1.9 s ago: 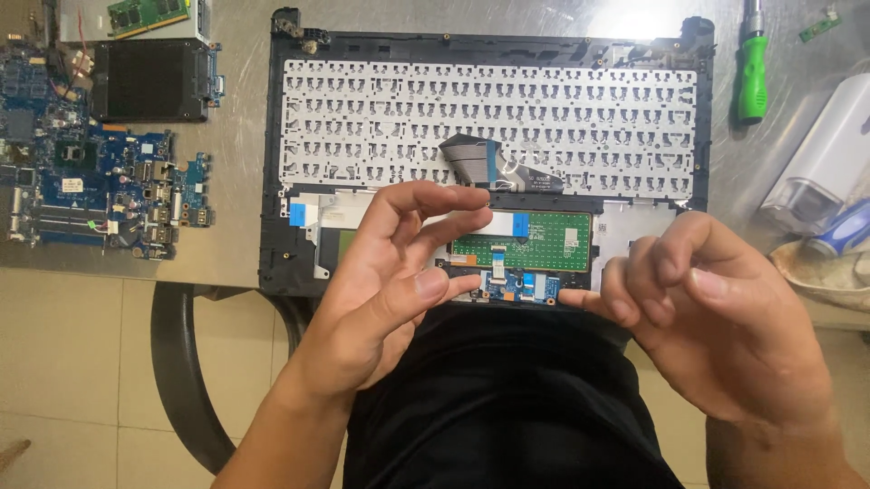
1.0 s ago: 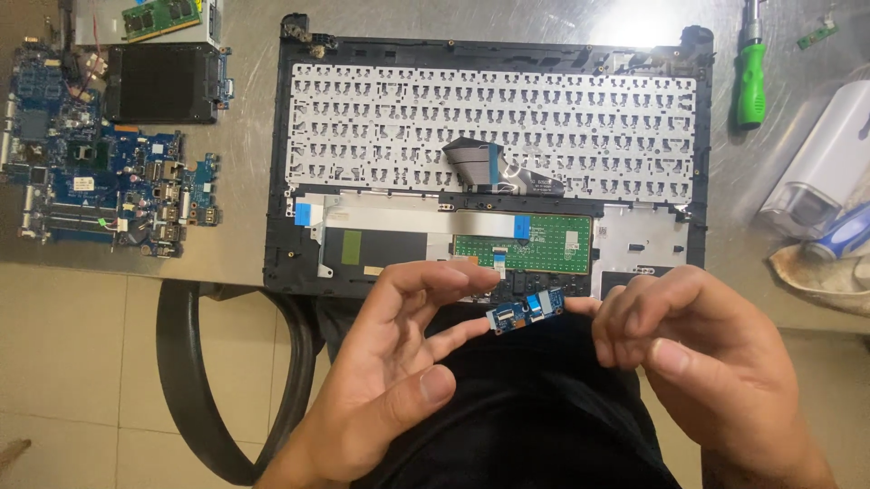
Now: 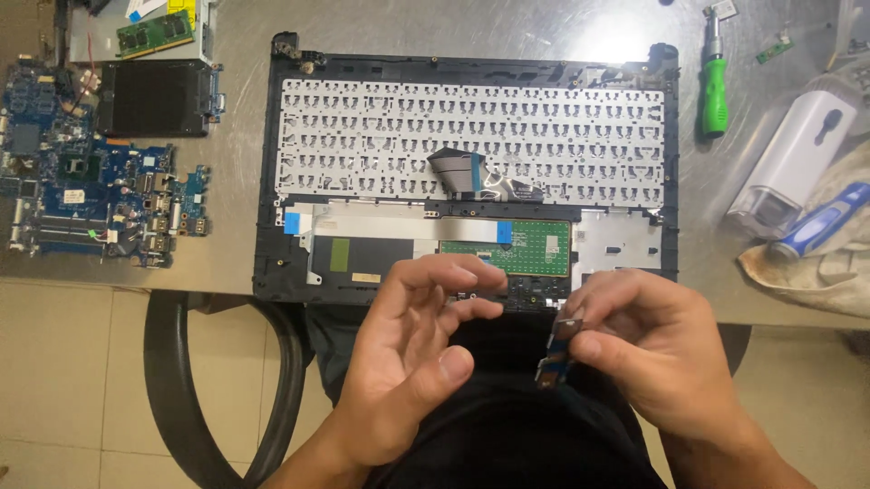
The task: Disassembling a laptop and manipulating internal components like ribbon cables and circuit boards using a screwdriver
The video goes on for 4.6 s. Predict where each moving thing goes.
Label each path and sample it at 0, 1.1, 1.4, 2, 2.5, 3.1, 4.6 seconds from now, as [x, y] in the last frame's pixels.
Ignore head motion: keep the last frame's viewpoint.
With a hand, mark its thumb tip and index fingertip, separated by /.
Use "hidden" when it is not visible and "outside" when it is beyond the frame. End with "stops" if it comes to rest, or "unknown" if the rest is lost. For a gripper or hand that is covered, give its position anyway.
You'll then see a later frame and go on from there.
small blue circuit board: [557, 349] [555, 386] [546, 431] [537, 437] [533, 416] [523, 410] [512, 382]
left hand: [467, 353]/[474, 288] [551, 399]/[525, 328] [532, 457]/[509, 449] outside [511, 445]/[474, 408] [504, 436]/[467, 379] [452, 421]/[446, 357]
right hand: [576, 343]/[586, 327] [571, 376]/[558, 360] [580, 430]/[545, 386] [565, 403]/[593, 394] [556, 410]/[580, 365] [538, 405]/[528, 375] [554, 383]/[565, 340]

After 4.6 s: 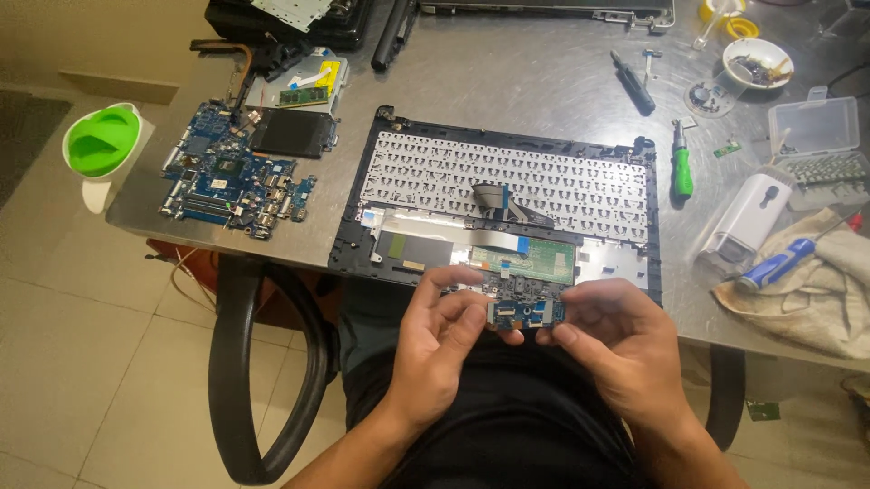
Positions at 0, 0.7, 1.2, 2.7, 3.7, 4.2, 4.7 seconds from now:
small blue circuit board: [525, 314] [499, 310] [450, 294] [214, 178] [221, 157] [218, 173] [182, 135]
left hand: [482, 310]/[479, 283] [473, 320]/[447, 287] [429, 309]/[404, 281] [215, 161]/[236, 122] [216, 181]/[231, 127] [224, 186]/[229, 136] [208, 147]/[191, 121]
right hand: [557, 332]/[566, 301] [526, 312]/[529, 293] [484, 281]/[490, 281] [441, 320]/[432, 316] [441, 315]/[435, 353] [428, 312]/[419, 320] [420, 308]/[429, 342]

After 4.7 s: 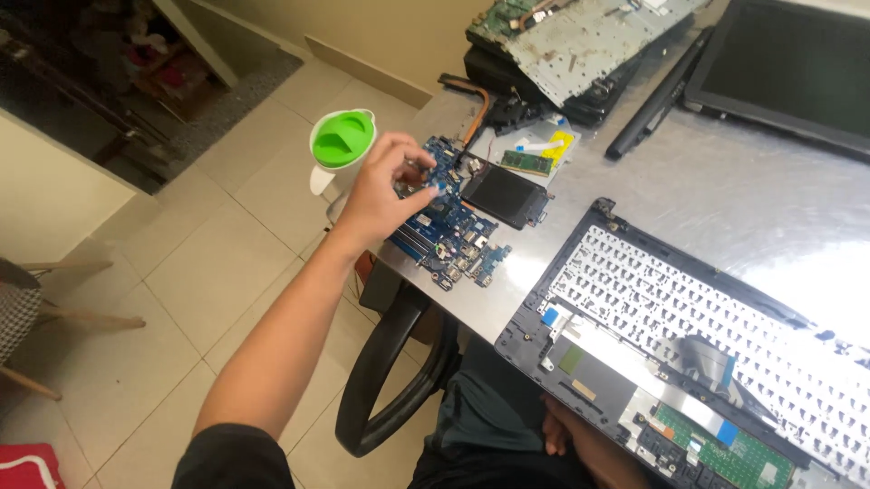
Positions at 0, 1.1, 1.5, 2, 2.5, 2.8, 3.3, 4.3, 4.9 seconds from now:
small blue circuit board: [426, 181] [586, 172] [575, 175] stops
black laptop keyboard and palmrest assembly: [693, 364] [693, 364] [693, 364] [693, 364] [693, 364] [693, 364] [667, 359] [717, 370] [732, 384]
left hand: [439, 194]/[436, 169] [576, 179]/[611, 156] [573, 178]/[591, 177] [579, 185]/[582, 180] [659, 296]/[697, 262] [673, 413]/[703, 397] [678, 471]/[733, 403] [696, 446]/[728, 425] [691, 484]/[746, 422]
right hand: [547, 395]/[544, 436] [562, 398]/[553, 433] [570, 399]/[560, 435] [568, 399]/[559, 426] [567, 463]/[560, 431] outside outside outside outside

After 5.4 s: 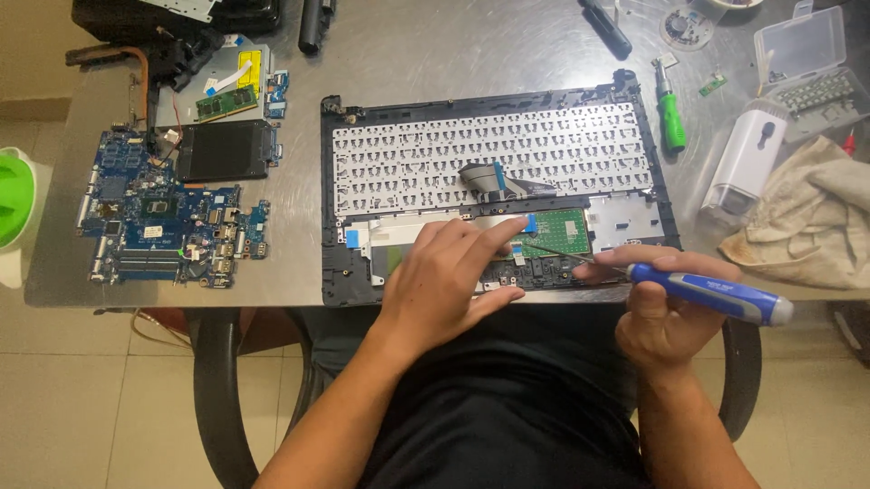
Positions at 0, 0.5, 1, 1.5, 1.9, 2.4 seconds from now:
blue and grey screwdriver: [707, 292] [664, 331] [670, 332] [596, 266] [758, 263] [704, 284]
left hand: [518, 292]/[520, 221] [514, 292]/[521, 222] [515, 293]/[521, 219] [515, 295]/[535, 230] stops
right hand: [648, 283]/[670, 265] [586, 307]/[619, 290] [616, 268]/[635, 274] [568, 217]/[564, 201] [722, 217]/[711, 185] [676, 236]/[669, 218]

